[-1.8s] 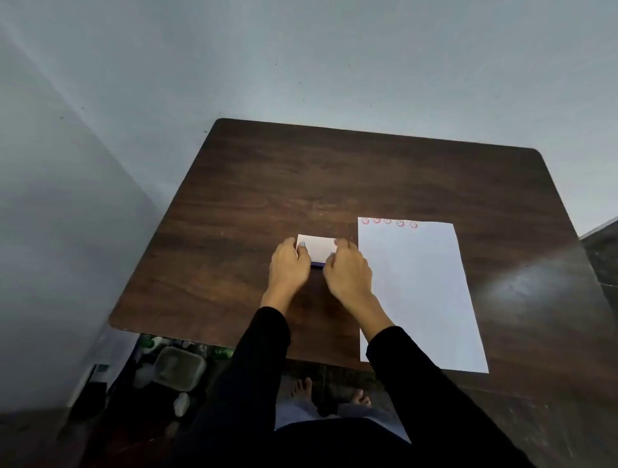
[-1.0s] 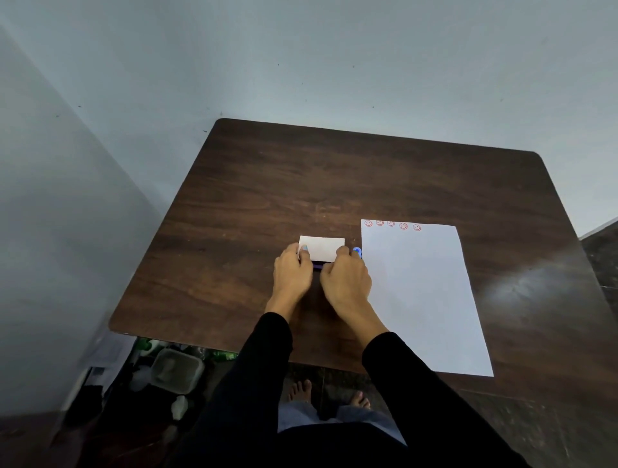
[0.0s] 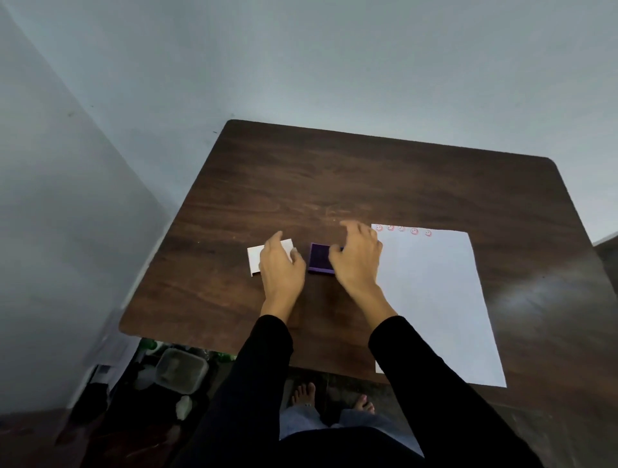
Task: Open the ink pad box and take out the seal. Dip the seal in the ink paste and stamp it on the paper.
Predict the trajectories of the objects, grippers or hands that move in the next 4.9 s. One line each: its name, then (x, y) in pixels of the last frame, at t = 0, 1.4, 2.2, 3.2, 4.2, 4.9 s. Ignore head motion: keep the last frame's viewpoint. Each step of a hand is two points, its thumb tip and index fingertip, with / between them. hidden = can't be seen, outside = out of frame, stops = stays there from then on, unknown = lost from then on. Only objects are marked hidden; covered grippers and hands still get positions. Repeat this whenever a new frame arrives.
small blue seal stamp: hidden (375, 260) (392, 243) (364, 244) (338, 259) (337, 259)
round blue seal cap: hidden (372, 267) (370, 289) stops
left hand: (292, 249)/(278, 232) (373, 272)/(369, 262) (359, 282)/(322, 237) (344, 279)/(318, 239) (340, 278)/(321, 242) (342, 278)/(321, 244)
right hand: (338, 243)/(343, 222) (374, 254)/(377, 256) (396, 243)/(384, 237) (366, 238)/(367, 239) (333, 260)/(339, 252) (334, 261)/(338, 256)

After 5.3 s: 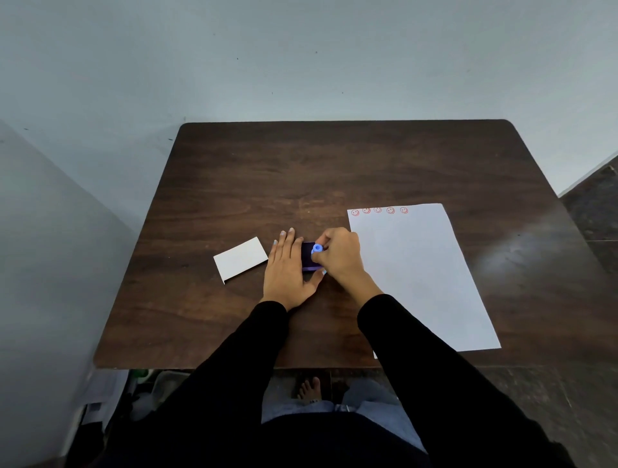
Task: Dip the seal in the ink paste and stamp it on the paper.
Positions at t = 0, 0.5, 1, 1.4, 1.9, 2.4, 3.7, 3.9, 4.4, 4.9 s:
small blue seal stamp: (317, 250) (341, 215) (423, 197) (442, 200) (433, 201) (423, 204) (421, 206) (421, 206) (422, 205) (451, 191)
left hand: (324, 268)/(300, 239) (325, 267)/(297, 236) (353, 215)/(338, 196) (366, 201)/(344, 178) (367, 198)/(344, 175) (369, 200)/(342, 174) stops
right hand: (315, 254)/(318, 249) (340, 214)/(343, 215) (427, 196)/(409, 196) (445, 201)/(429, 200) (434, 197)/(437, 196) (419, 205)/(427, 199) (413, 204)/(421, 202) (413, 203)/(420, 201) (414, 204)/(420, 202) (445, 188)/(454, 189)

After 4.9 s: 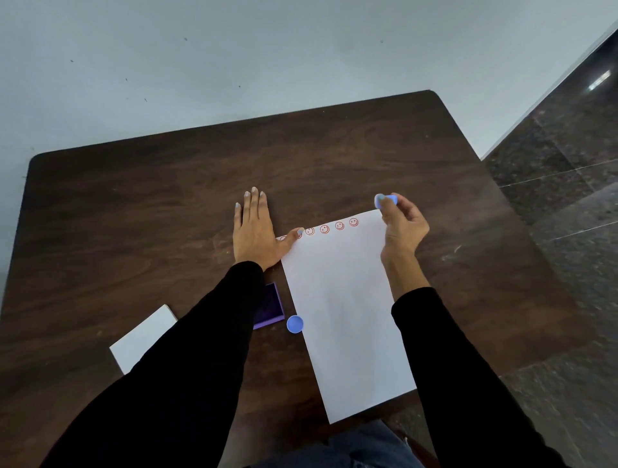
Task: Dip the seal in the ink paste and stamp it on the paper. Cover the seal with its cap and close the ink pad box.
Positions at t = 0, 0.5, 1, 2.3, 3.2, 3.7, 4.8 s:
small blue seal stamp: (384, 201) (389, 201) (349, 231) (282, 264) (289, 263) (292, 270) (295, 296)
round blue seal cap: (295, 324) (295, 324) (299, 325) (274, 266) (281, 266) (284, 274) (292, 303)
left hand: (299, 227)/(259, 192) (296, 221)/(262, 198) (299, 337)/(303, 305) (283, 267)/(265, 247) (287, 269)/(275, 252) (288, 278)/(277, 261) (202, 308)/(200, 295)
right hand: (377, 198)/(387, 197) (384, 199)/(391, 196) (345, 219)/(348, 221) (282, 249)/(281, 242) (284, 254)/(288, 241) (294, 261)/(289, 247) (293, 285)/(291, 272)

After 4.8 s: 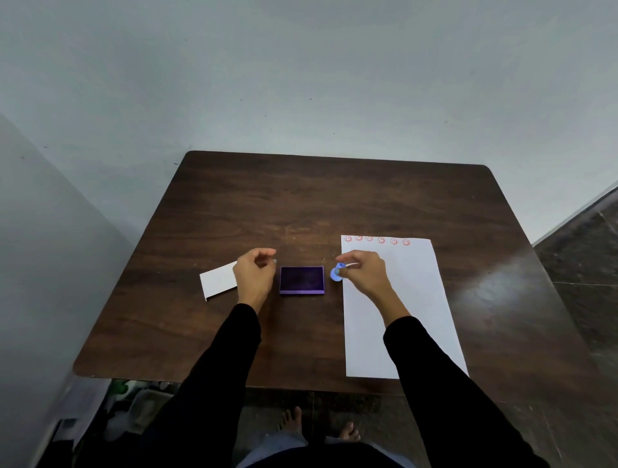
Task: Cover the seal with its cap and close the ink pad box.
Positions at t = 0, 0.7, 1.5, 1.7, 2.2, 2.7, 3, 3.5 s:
white ink pad lid: (222, 279) (223, 277) (301, 268) (303, 275) stops
left hand: (271, 261)/(272, 253) (209, 283)/(195, 277) (280, 283)/(270, 266) (282, 289)/(272, 272) (283, 293)/(279, 280) (291, 292)/(280, 272) (292, 286)/(282, 266) (299, 278)/(284, 260)
right hand: (338, 268)/(339, 260) (254, 286)/(254, 257) (315, 285)/(320, 268) (320, 289)/(323, 277) (315, 293)/(322, 281) (333, 284)/(340, 262) (337, 278)/(345, 260) (355, 284)/(372, 267)

